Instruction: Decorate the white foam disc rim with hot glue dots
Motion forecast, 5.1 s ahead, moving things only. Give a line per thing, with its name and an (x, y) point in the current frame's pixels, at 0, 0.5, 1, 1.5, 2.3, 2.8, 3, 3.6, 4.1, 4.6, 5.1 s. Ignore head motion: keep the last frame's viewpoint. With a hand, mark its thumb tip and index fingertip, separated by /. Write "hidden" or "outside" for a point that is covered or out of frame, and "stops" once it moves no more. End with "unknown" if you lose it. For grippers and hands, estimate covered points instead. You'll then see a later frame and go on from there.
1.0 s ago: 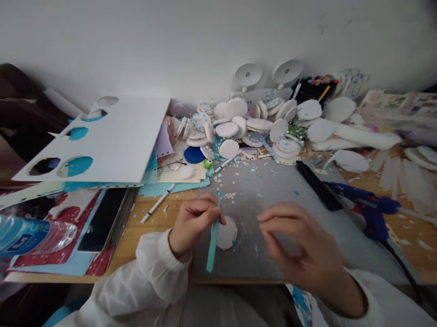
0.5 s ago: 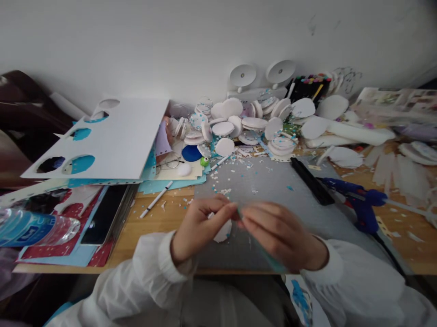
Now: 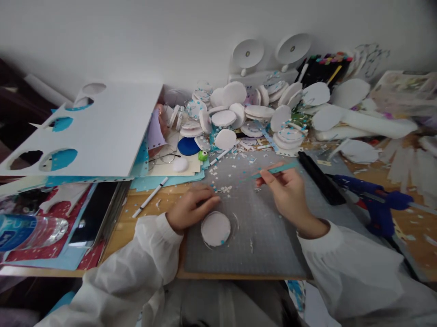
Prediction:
teal tweezers: (274, 171) (254, 180) (262, 183) (253, 190) (255, 194) (253, 199) (254, 203) (259, 181) (257, 181) (259, 181) (252, 191)
white foam disc with wire and blue dots: (216, 229) (213, 224) (218, 204) (217, 211) (217, 212) (214, 212) (214, 212) (209, 212) (207, 213) (209, 214) (215, 215)
left hand: (219, 201)/(221, 206) (221, 223)/(221, 212) (219, 195)/(214, 195) (222, 203)/(227, 206) (225, 214)/(224, 210) (224, 211)/(223, 211) (224, 211)/(222, 208) (221, 205)/(215, 210) (220, 205)/(213, 210) (217, 198)/(215, 212) (223, 207)/(230, 208)
right hand: (260, 171)/(263, 175) (252, 177)/(255, 180) (259, 184)/(261, 186) (248, 190)/(250, 192) (245, 196)/(250, 197) (244, 203)/(246, 200) (245, 206)/(244, 202) (255, 181)/(256, 183) (252, 179)/(256, 181) (249, 183)/(253, 183) (241, 193)/(240, 192)

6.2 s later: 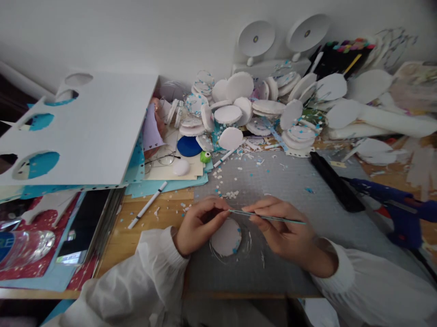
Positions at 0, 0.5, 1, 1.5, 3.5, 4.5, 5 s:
teal tweezers: (265, 216) (266, 211) (266, 208) (279, 230) (198, 240) (212, 234) (212, 236)
blue hot glue gun: (399, 205) (399, 205) (399, 205) (399, 205) (418, 190) (289, 201) (289, 202)
left hand: (230, 212)/(233, 212) (229, 212)/(233, 211) (230, 213)/(234, 212) (231, 216)/(232, 221) (218, 212)/(214, 231) (231, 224)/(213, 237) (230, 226)/(213, 236)
right hand: (254, 217)/(256, 217) (256, 213)/(259, 211) (258, 208)/(263, 210) (257, 216)/(257, 219) (350, 192)/(382, 203) (272, 205)/(279, 199) (273, 204)/(279, 199)

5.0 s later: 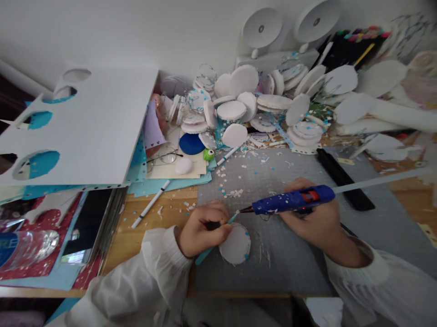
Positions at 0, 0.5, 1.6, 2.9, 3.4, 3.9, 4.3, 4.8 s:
teal tweezers: (217, 236) (217, 236) (217, 236) (212, 240) (209, 244) (213, 261) (255, 298) (312, 178)
white foam disc with wire and blue dots: (235, 243) (235, 243) (235, 243) (234, 249) (239, 235) (236, 215) (233, 219) (231, 201)
blue hot glue gun: (296, 201) (297, 200) (296, 201) (372, 181) (388, 189) (406, 200) stops
left hand: (236, 226)/(219, 236) (235, 227)/(218, 236) (236, 226)/(218, 236) (235, 223)/(221, 240) (231, 224)/(223, 241) (220, 223)/(224, 245) (255, 236)/(255, 258) (216, 200)/(213, 203)
right hand: (279, 203)/(286, 197) (280, 203)/(285, 198) (280, 203)/(286, 198) (341, 185)/(360, 195) unknown

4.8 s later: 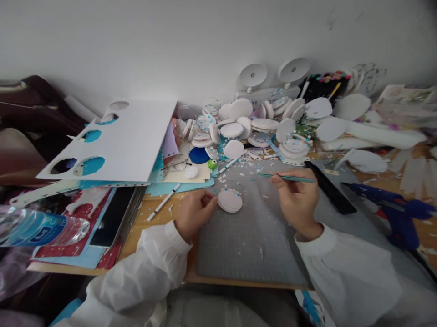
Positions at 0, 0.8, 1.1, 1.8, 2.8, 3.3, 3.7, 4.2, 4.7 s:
teal tweezers: (287, 178) (288, 172) (282, 172) hidden (259, 190) (259, 193) (259, 192) (260, 188) (269, 182)
white foam disc with wire and blue dots: (229, 201) (239, 222) (237, 230) (228, 219) (225, 209) (224, 209) (223, 209) (220, 210) (220, 205)
left hand: (216, 198)/(214, 202) (238, 218)/(234, 209) (241, 220)/(239, 216) (231, 203)/(228, 209) (228, 202)/(230, 203) (231, 204)/(228, 205) (229, 203)/(226, 205) (229, 204)/(221, 206) (222, 192)/(220, 201)

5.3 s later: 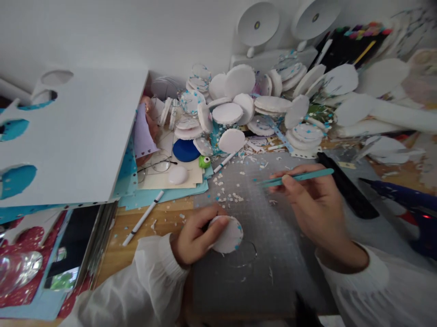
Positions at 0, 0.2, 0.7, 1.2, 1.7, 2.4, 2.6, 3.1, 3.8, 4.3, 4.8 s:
teal tweezers: (292, 179) (285, 173) (286, 179) (284, 180) (284, 184) (260, 227) stops
white foam disc with wire and blue dots: (225, 234) (228, 233) (226, 233) (230, 242) stops
left hand: (227, 217)/(228, 229) (231, 224)/(239, 211) (229, 221)/(232, 214) (226, 221)/(231, 223) (230, 222)/(231, 224) (225, 215)/(226, 220) (221, 213)/(226, 220) (213, 207)/(216, 212) (218, 210)/(212, 218) (214, 209)/(210, 216) (212, 209)/(207, 217)
right hand: (284, 179)/(291, 174) (277, 175)/(282, 170) (273, 183)/(282, 177) (273, 182)/(281, 177) (275, 186)/(279, 183) (250, 219)/(249, 236) (249, 218)/(245, 236) (250, 219)/(248, 237) (251, 220)/(246, 236) (249, 220)/(251, 237) (250, 221)/(252, 236)

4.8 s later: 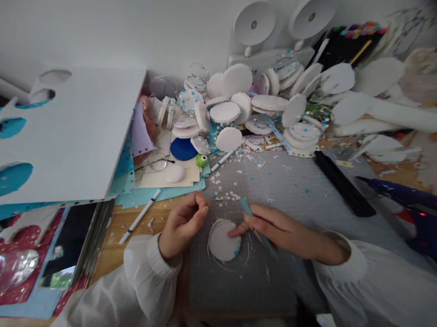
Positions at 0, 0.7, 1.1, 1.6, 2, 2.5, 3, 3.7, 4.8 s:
teal tweezers: (256, 225) (257, 226) (268, 223) (255, 220) (297, 257) (317, 285) (311, 277) (322, 218) (282, 187)
left hand: (207, 207)/(203, 215) (210, 211)/(215, 220) (207, 219)/(221, 207) (219, 230)/(234, 222) (255, 269)/(246, 229) (272, 277)/(255, 228) (271, 276)/(255, 229) (234, 226)/(237, 229) (222, 229)/(225, 231)
right hand: (246, 219)/(249, 235) (246, 220)/(248, 234) (251, 210)/(252, 229) (248, 225)/(256, 234) (272, 258)/(267, 251) (282, 264)/(270, 262) (274, 259)/(272, 263) (292, 203)/(288, 206) (274, 184)/(270, 185)

